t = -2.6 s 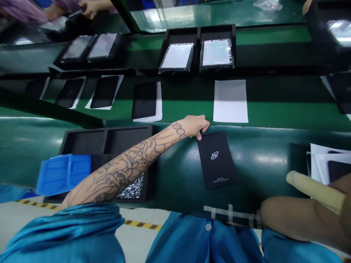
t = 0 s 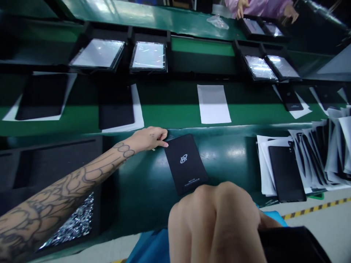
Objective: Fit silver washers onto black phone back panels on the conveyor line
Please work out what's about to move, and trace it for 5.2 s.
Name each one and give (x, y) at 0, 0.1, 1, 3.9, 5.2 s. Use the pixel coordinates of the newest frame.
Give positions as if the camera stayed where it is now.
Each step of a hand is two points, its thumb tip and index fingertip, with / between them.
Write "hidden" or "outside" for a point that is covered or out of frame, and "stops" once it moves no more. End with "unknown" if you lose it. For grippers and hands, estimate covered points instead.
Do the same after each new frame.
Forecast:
black back panel with logo: (186, 164) (186, 164) (186, 164) (195, 169) (236, 108)
black glue pen and cream stick: hidden hidden hidden (213, 160) (188, 105)
left hand: (168, 144)/(159, 141) (168, 145)/(160, 141) (165, 144)/(158, 143) (186, 175)/(185, 173) unknown

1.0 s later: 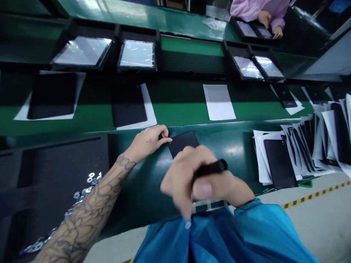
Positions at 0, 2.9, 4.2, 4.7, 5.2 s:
black back panel with logo: (185, 148) (201, 160) (238, 104) stops
black back panel with logo: (129, 104) (129, 104) (129, 104) (166, 105) (178, 99)
black glue pen and cream stick: hidden (216, 153) (190, 103) (186, 100) (198, 95)
left hand: (171, 139)/(164, 139) (194, 166)/(191, 165) unknown

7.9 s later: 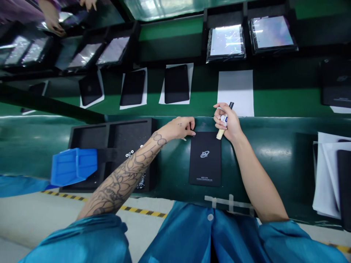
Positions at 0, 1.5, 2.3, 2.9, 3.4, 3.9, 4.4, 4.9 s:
black glue pen and cream stick: (224, 121) (220, 122) (212, 124) (178, 126) (176, 131) stops
left hand: (195, 134)/(191, 131) (194, 135)/(191, 133) (175, 133)/(173, 132) (139, 163)/(134, 150) (142, 166)/(145, 156) (139, 163)/(143, 163) (132, 159)/(136, 158) (132, 165)/(132, 160)
right hand: (219, 102)/(217, 107) (213, 105)/(213, 109) (219, 100)/(217, 126) (172, 110)/(187, 132) (168, 122)/(189, 136) (169, 122)/(189, 136) (169, 120)/(189, 135) (172, 118)/(187, 136)

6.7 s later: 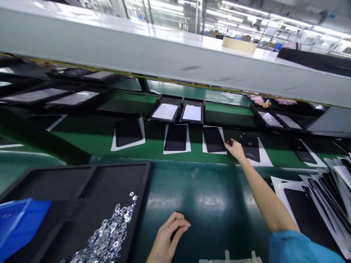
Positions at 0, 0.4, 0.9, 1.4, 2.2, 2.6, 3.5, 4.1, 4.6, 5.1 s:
black back panel with logo: (213, 140) (216, 139) (214, 175) (206, 202) stops
black glue pen and cream stick: (230, 142) (227, 137) (224, 192) (219, 173) (219, 171) (219, 170) (201, 168) (191, 168) (187, 172) (187, 172)
small silver washer: (189, 225) (183, 219) (179, 197) (185, 181) (190, 178) (190, 179) (191, 177) hidden hidden hidden
left hand: (185, 227)/(189, 229) (181, 222)/(186, 219) (178, 197)/(179, 198) (185, 180)/(185, 182) (193, 177)/(190, 179) (192, 178)/(188, 176) (190, 175)/(187, 175) (134, 198)/(138, 191) (117, 196)/(126, 192) (116, 231)/(115, 219)
right hand: (225, 145)/(227, 145) (225, 139)/(226, 138) (216, 197)/(217, 198) (220, 156)/(219, 157) (220, 156)/(218, 158) (219, 156)/(217, 158) (206, 156)/(202, 172) (190, 160)/(196, 174) (185, 168)/(194, 179) (185, 164)/(194, 175)

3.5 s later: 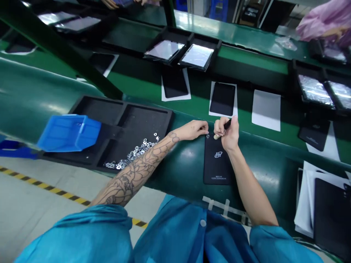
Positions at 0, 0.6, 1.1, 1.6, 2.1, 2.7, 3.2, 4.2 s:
black back panel with logo: (218, 159) (218, 159) (218, 159) (218, 159) (218, 159) (218, 159) (218, 160) (304, 118)
black glue pen and cream stick: (224, 127) (212, 125) (206, 127) (207, 128) (209, 128) (206, 129) (244, 170) (345, 135)
small silver washer: hidden hidden hidden hidden hidden (143, 144) (210, 182) (184, 166)
left hand: (208, 133)/(205, 133) (157, 138)/(160, 134) (143, 132)/(150, 131) (143, 156)/(143, 148) (148, 149)/(149, 150) (143, 145)/(145, 145) (206, 181)/(212, 183) (181, 168)/(183, 167)
right hand: (234, 114)/(223, 133) (212, 115)/(215, 133) (206, 122)/(212, 137) (206, 118)/(213, 133) (210, 120)/(214, 136) (208, 120)/(210, 137) (234, 167)/(238, 159) (323, 129)/(328, 129)

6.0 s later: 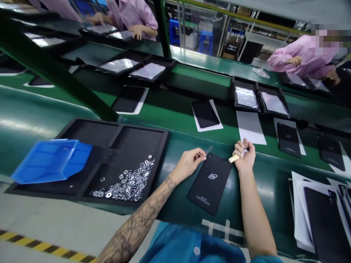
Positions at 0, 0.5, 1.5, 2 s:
black glue pen and cream stick: (238, 154) (238, 156) (237, 155) (270, 133)
left hand: (205, 158)/(204, 159) (211, 154)/(209, 155) (210, 155)/(207, 152) (211, 156)/(208, 151)
right hand: (248, 141)/(245, 142) (243, 140)/(241, 141) (241, 141)/(241, 148) (262, 129)/(261, 129)

